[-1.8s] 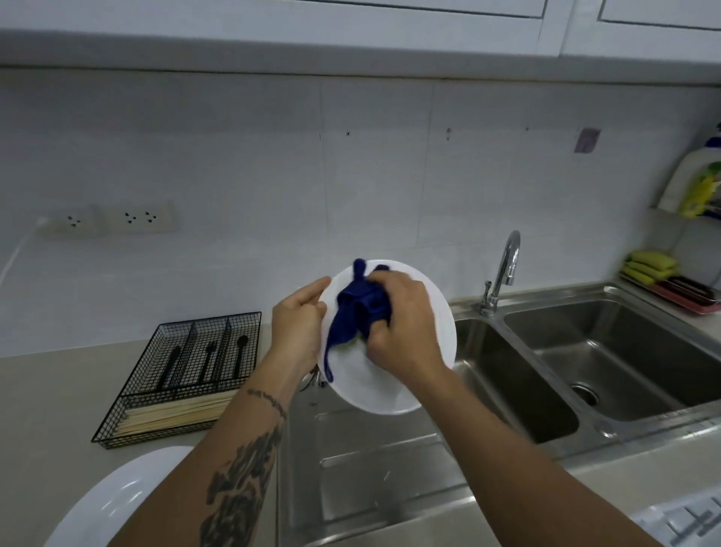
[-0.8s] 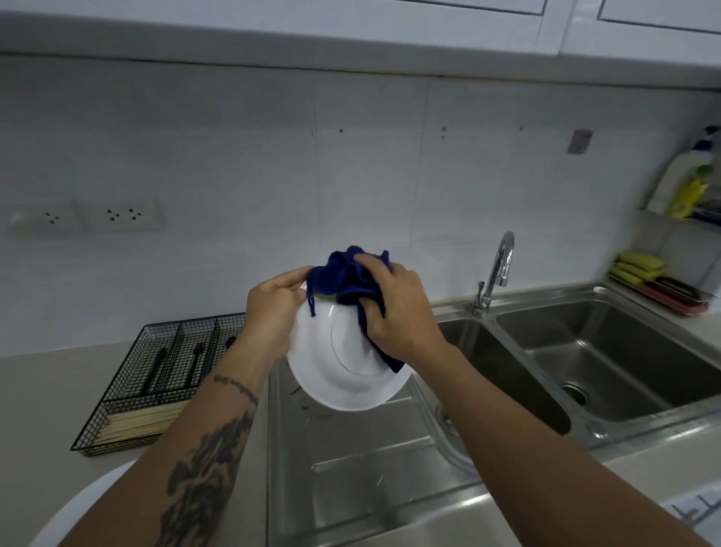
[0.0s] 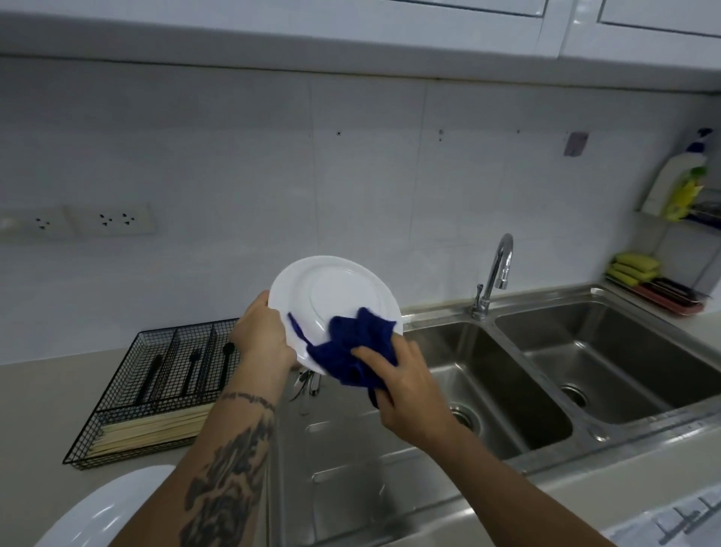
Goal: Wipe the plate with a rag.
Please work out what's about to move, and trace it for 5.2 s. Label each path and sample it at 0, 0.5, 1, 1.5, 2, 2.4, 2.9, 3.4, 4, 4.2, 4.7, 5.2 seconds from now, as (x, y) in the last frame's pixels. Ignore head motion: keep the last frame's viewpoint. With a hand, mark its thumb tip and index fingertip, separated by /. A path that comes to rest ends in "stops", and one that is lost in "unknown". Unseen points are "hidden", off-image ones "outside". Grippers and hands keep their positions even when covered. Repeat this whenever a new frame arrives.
white plate: (335, 316) (360, 361) (328, 361) (341, 361) (339, 367) (322, 367) (328, 371) (338, 374) (336, 372) (330, 353) (328, 379) (333, 357)
blue rag: (355, 344) (358, 293) (369, 317) (408, 330) (389, 326) (389, 341) (345, 338) (351, 329) (349, 331) (328, 355) (333, 337) (394, 360)
left hand: (284, 315)/(290, 295) (331, 316)/(341, 297) (310, 311)/(326, 298) (294, 311)/(315, 288) (296, 307)/(320, 287) (268, 305)/(288, 287) (282, 331)/(297, 305) (280, 325)/(297, 301) (286, 322)/(300, 298) (267, 311)/(284, 285) (266, 324)/(277, 301) (293, 320)/(314, 302)
right hand: (378, 382)/(357, 345) (374, 311)/(355, 276) (367, 316)/(355, 282) (390, 313)/(391, 297) (386, 314)/(377, 284) (394, 334)/(374, 298) (373, 382)/(347, 338) (378, 361)/(372, 295) (377, 370)/(361, 305) (373, 397)/(328, 347) (368, 372)/(345, 312) (401, 356)/(397, 334)

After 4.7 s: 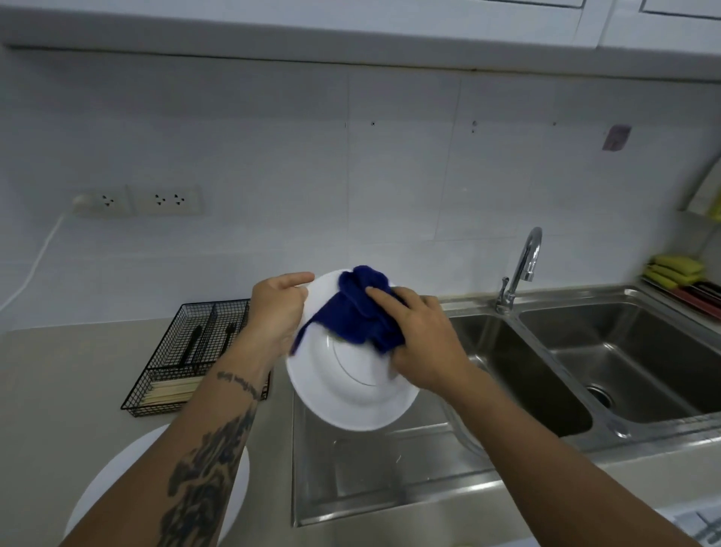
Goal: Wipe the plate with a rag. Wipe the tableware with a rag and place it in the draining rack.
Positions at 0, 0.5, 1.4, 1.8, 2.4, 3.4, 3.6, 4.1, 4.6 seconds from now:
white plate: (354, 351) (356, 333) (321, 306) (237, 373) (175, 472) (147, 497) stops
blue rag: (360, 311) (416, 337) (397, 341) (368, 379) (316, 461) (374, 422) (385, 392) (419, 356) (398, 344)
left hand: (300, 296)/(312, 276) (326, 293)/(345, 278) (322, 329)/(316, 293) (210, 439)/(182, 386) outside/(71, 513) (207, 432)/(194, 407) (328, 388)/(323, 357) (417, 364)/(396, 345) (377, 339)/(382, 330)
right hand: (392, 345)/(373, 289) (423, 334)/(420, 314) (399, 333)/(394, 315) (360, 361)/(360, 348) (299, 437)/(303, 424) (382, 406)/(369, 396) (392, 381)/(385, 362) (415, 346)/(412, 335) (414, 343)/(411, 330)

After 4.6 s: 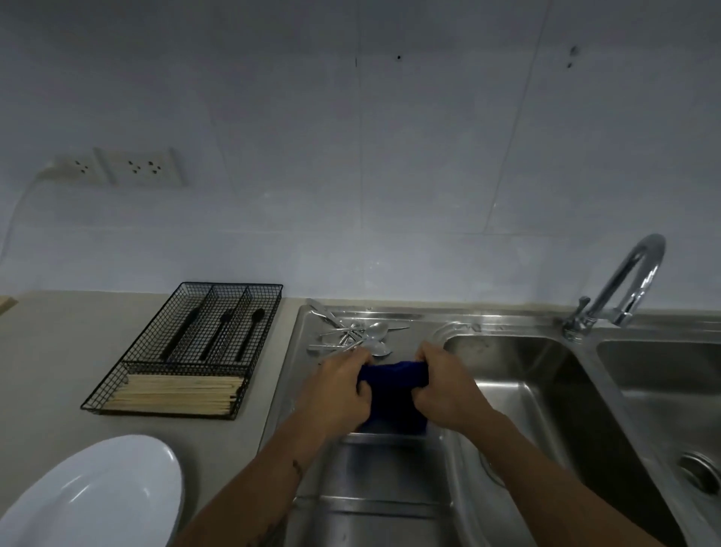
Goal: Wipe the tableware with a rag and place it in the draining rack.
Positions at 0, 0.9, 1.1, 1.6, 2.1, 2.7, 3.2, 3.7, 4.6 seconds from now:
blue rag: (393, 392) (408, 393) (412, 392) (404, 389) (394, 376) (389, 383) (389, 384) (384, 335) (415, 328)
metal spoon: hidden hidden (364, 332) (349, 339) (354, 341) (350, 348) (343, 346) (366, 336) (379, 339)
left hand: (364, 382)/(374, 368) (357, 363)/(375, 355) (358, 363)/(376, 340) (322, 366)/(338, 342) (327, 368)/(334, 353) (321, 366)/(328, 366) (307, 354)/(314, 367) (347, 349)/(362, 342) (354, 359)/(367, 356)
right hand: (417, 393)/(414, 375) (417, 379)/(417, 379) (421, 369)/(400, 360) (428, 366)/(396, 335) (418, 372)/(389, 346) (406, 375)/(391, 346) (404, 365)/(384, 342) (387, 317)/(385, 317) (422, 286)/(441, 275)

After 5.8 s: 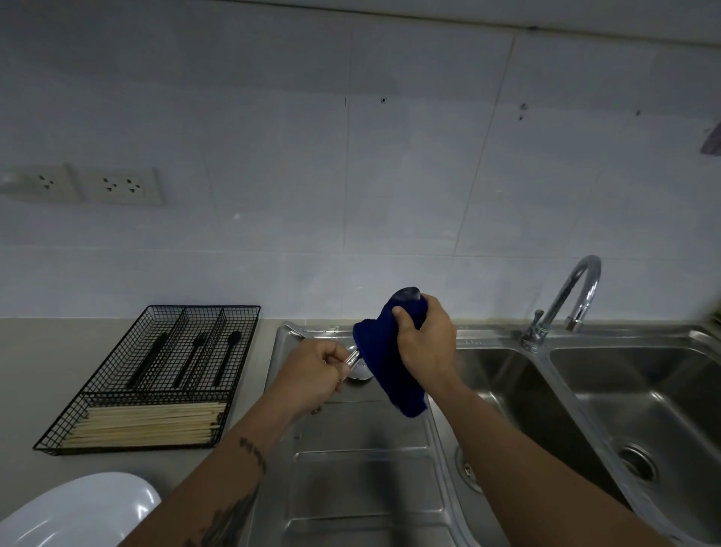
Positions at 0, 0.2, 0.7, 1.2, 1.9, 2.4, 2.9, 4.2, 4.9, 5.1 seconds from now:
blue rag: (390, 352) (391, 359) (368, 373) (362, 373) (365, 384) (327, 402) (299, 399) (366, 390) (360, 362) (360, 376)
metal spoon: (358, 354) (365, 361) (364, 359) (360, 373) (337, 352) (307, 347) (224, 363) (236, 351) stops
pair of metal spoons: hidden hidden hidden hidden hidden hidden hidden (338, 359) (336, 348) (331, 343)
left hand: (341, 368)/(351, 368) (352, 372)/(357, 371) (352, 314)/(358, 314) (334, 323)/(346, 323) (319, 329)/(323, 330) (290, 343)/(295, 338) (222, 338)/(224, 344) (324, 377)/(319, 381) (321, 353)/(316, 362) (312, 353)/(311, 366)
right hand: (402, 306)/(408, 296) (401, 310)/(400, 309) (362, 329)/(361, 315) (366, 351)/(354, 322) (371, 346)/(364, 334) (317, 363)/(314, 353) (289, 360)/(288, 352) (368, 369)/(369, 350) (367, 339)/(366, 327) (369, 344)/(368, 334)

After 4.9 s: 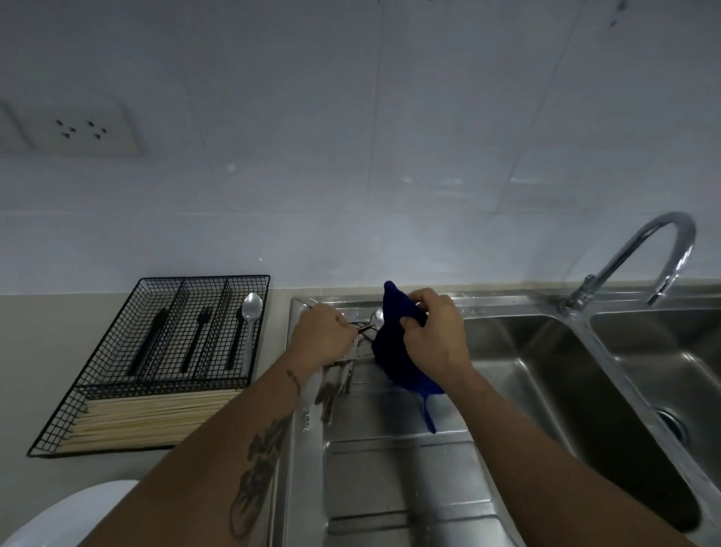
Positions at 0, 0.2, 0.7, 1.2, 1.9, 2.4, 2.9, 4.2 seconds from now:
blue rag: (398, 344) (401, 362) (413, 401) (407, 433) (411, 365) (452, 349) (455, 360) (426, 309)
pair of metal spoons: (366, 327) (362, 322) (358, 362) (349, 391) (399, 326) (406, 316) (410, 314) (377, 333)
left hand: (348, 331)/(345, 345) (340, 334)/(340, 350) (344, 378)/(341, 389) (331, 411)/(330, 419) (382, 349)/(390, 348) (397, 332)/(400, 337) (398, 331)/(402, 335) (373, 341)/(377, 346)
right hand: (405, 317)/(403, 303) (410, 325)/(409, 313) (415, 357)/(417, 348) (402, 391)/(403, 378) (423, 342)/(423, 325) (462, 302)/(490, 290) (462, 293)/(474, 276) (437, 330)/(418, 273)

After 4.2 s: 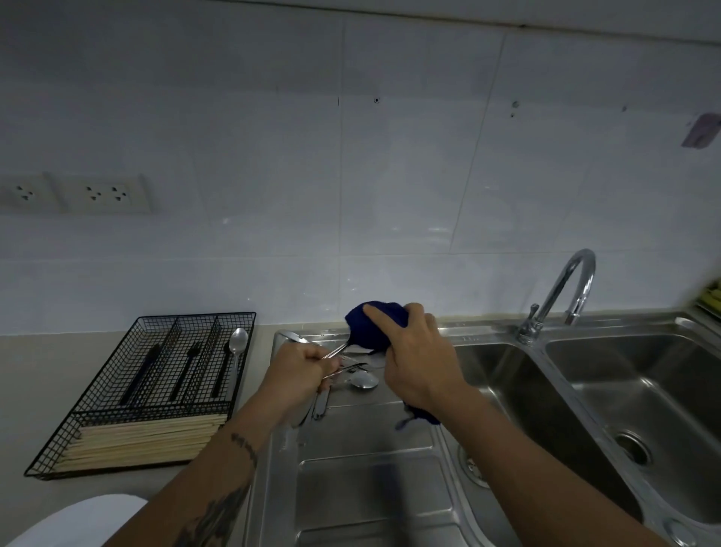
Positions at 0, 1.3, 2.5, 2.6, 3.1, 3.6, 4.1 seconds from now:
blue rag: (379, 329) (367, 388) (343, 394) (359, 375) (373, 325) (353, 347) (347, 325)
pair of metal spoons: (341, 352) (336, 376) (329, 327) (325, 326) (345, 332) (334, 327) (344, 325)
left hand: (337, 359)/(341, 363) (331, 371)/(337, 371) (322, 345)/(325, 346) (318, 342)/(322, 344) (342, 338)/(351, 338) (335, 339)/(343, 345) (327, 352)/(336, 367)
right hand: (388, 346)/(372, 300) (366, 367)/(363, 338) (355, 357)/(343, 343) (369, 343)/(355, 323) (382, 293)/(396, 288) (350, 328)/(352, 314) (339, 326)/(352, 303)

